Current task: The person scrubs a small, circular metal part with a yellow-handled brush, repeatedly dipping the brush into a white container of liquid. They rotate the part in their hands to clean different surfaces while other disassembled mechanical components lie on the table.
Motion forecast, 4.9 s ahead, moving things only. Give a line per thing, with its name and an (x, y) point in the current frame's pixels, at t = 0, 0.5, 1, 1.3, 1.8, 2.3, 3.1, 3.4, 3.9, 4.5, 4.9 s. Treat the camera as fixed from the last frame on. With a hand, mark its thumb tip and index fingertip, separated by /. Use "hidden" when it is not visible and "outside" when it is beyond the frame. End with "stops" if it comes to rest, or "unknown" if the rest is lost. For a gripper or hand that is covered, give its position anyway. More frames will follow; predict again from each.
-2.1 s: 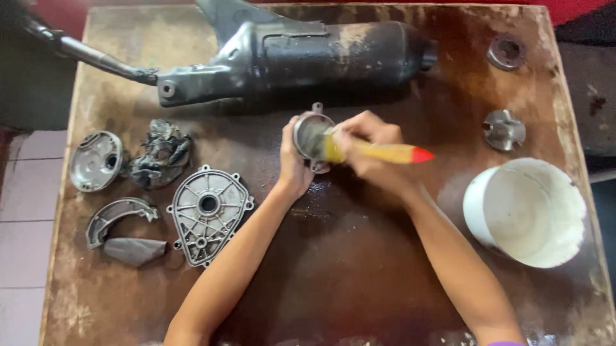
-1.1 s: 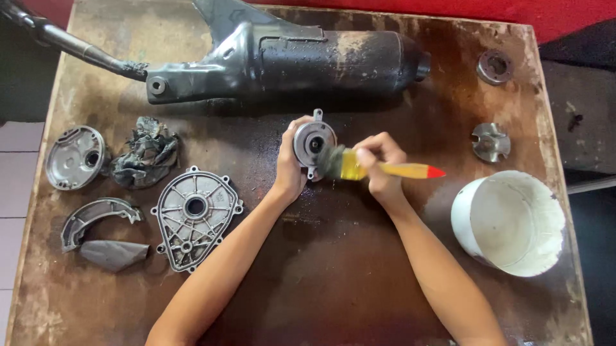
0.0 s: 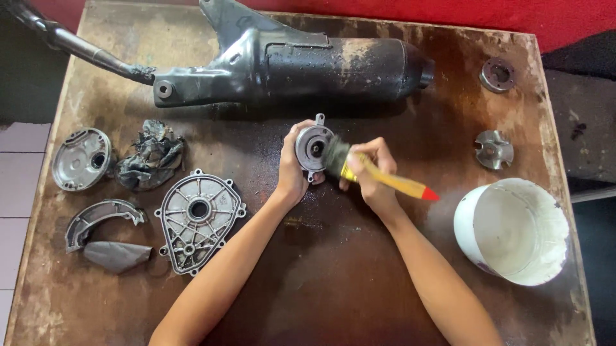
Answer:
yellow-handled brush with red tip: (379, 176) (377, 183) (377, 180) (386, 169) (387, 164) (382, 167) (388, 163) (372, 185) (376, 180) (387, 165) (377, 181)
left hand: (294, 126)/(316, 124) (294, 128)/(314, 122) (289, 127)/(310, 123) (293, 130)/(313, 125) (293, 129)/(315, 126) (299, 129)/(320, 127) (310, 131)/(328, 128) (299, 127)/(322, 127) (289, 126)/(314, 124) (291, 127)/(317, 128) (294, 129)/(317, 127)
right hand: (352, 158)/(355, 155) (343, 171)/(346, 168) (344, 166)/(347, 165) (361, 150)/(362, 148) (362, 147)/(363, 142) (357, 147)/(357, 147) (366, 140)/(366, 140) (344, 170)/(347, 168) (346, 162)/(351, 161) (361, 144)/(363, 143) (346, 163)/(350, 160)

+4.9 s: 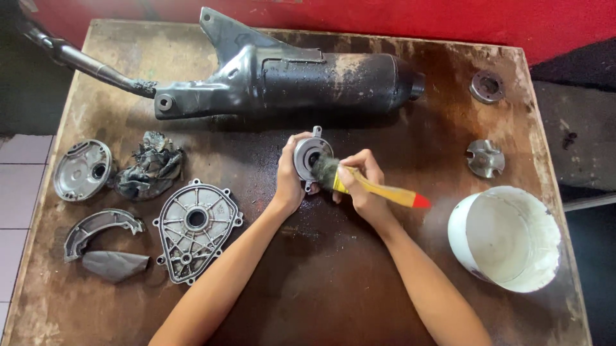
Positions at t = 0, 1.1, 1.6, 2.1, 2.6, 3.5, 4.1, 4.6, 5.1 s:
yellow-handled brush with red tip: (371, 186) (378, 173) (381, 174) (379, 174) (386, 178) (380, 169) (366, 193) (369, 187) (363, 185)
left hand: (291, 138)/(312, 136) (299, 140)/(319, 138) (285, 138)/(311, 136) (288, 139)/(312, 138) (297, 141)/(320, 142) (299, 138)/(321, 138) (304, 139)/(324, 140) (298, 139)/(319, 140) (290, 135)/(315, 136)
right hand: (341, 170)/(344, 167) (356, 151)/(354, 150) (360, 153)/(358, 153) (357, 151)/(356, 150) (363, 157)/(365, 154) (357, 147)/(355, 146) (337, 175)/(341, 167) (342, 169)/(341, 162) (337, 170)/(337, 166)

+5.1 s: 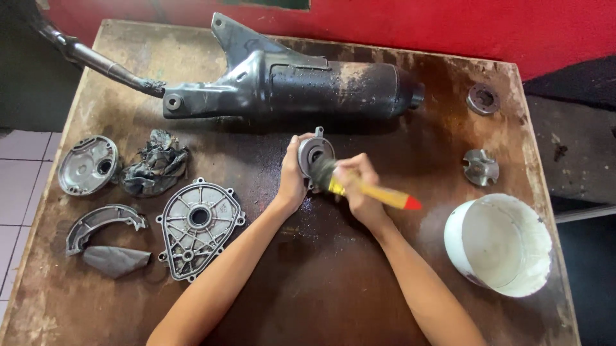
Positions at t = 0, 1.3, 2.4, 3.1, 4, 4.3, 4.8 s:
small round metal cover with two tabs: (316, 158) (315, 160) (320, 161) (322, 162) stops
yellow-handled brush with red tip: (365, 188) (365, 194) (380, 176) (365, 193) (377, 175) stops
left hand: (295, 137)/(319, 139) (290, 140)/(314, 138) (303, 140)/(323, 141) (301, 140)/(323, 141) (304, 142)/(324, 144) (308, 143)/(327, 146) (311, 143)/(329, 145)
right hand: (340, 172)/(340, 169) (336, 179)/(334, 178) (358, 153)/(356, 151) (335, 179)/(334, 178) (360, 151)/(356, 148) stops

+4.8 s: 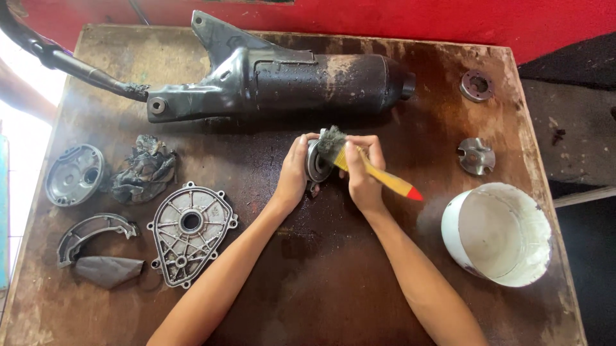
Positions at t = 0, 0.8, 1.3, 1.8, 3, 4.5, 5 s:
small round metal cover with two tabs: (319, 160) (312, 156) (306, 153) (307, 156) (311, 155) stops
yellow-handled brush with red tip: (370, 169) (366, 177) (363, 181) (365, 187) (372, 166) (358, 186) (357, 187)
left hand: (301, 139)/(321, 140) (293, 136)/(315, 138) (283, 136)/(308, 135) (287, 136)/(310, 135) (287, 136)/(311, 137) (290, 137)/(312, 138) (293, 138)/(315, 139)
right hand: (351, 146)/(348, 143) (340, 159)/(338, 159) (337, 165)/(339, 167) (339, 166)/(342, 162) (351, 145)/(350, 147) (328, 171)/(328, 169) (327, 173)/(327, 169)

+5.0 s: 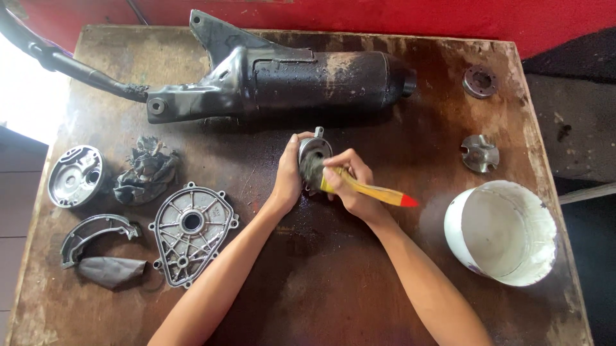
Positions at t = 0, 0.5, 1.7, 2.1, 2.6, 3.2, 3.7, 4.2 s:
yellow-handled brush with red tip: (358, 186) (361, 179) (369, 173) (364, 177) (365, 176) (364, 182) (359, 186) (362, 180)
right hand: (327, 172)/(328, 169) (333, 164)/(335, 157) (342, 156)/(339, 156) (340, 157)/(339, 154) (342, 155)/(341, 152) (333, 169)/(334, 167) (331, 170)/(335, 163) (335, 163)/(336, 159)

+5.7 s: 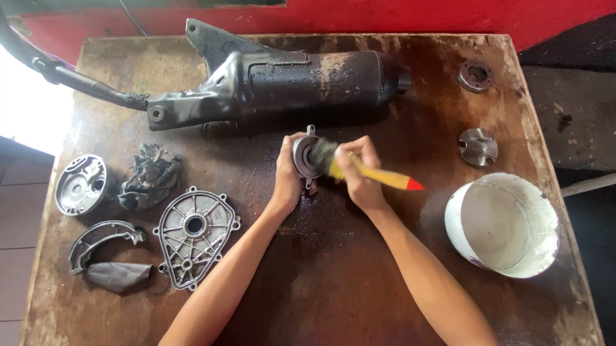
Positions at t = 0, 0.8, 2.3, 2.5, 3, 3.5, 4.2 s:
small round metal cover with two tabs: (308, 157) (303, 157) (313, 145) (317, 145) (305, 144) (306, 148) (310, 150)
yellow-handled brush with red tip: (365, 172) (362, 179) (364, 157) (370, 147) (364, 158) (369, 168) (364, 166)
left hand: (285, 139)/(309, 138) (279, 138)/(301, 135) (293, 127)/(311, 122) (297, 127)/(318, 126) (277, 129)/(301, 123) (282, 131)/(303, 127) (286, 132)/(307, 129)
right hand: (342, 152)/(343, 153) (334, 164)/(338, 163) (335, 137)/(337, 137) (339, 134)/(338, 132) (336, 144)/(336, 144) (348, 151)/(346, 150) (343, 151)/(340, 148)

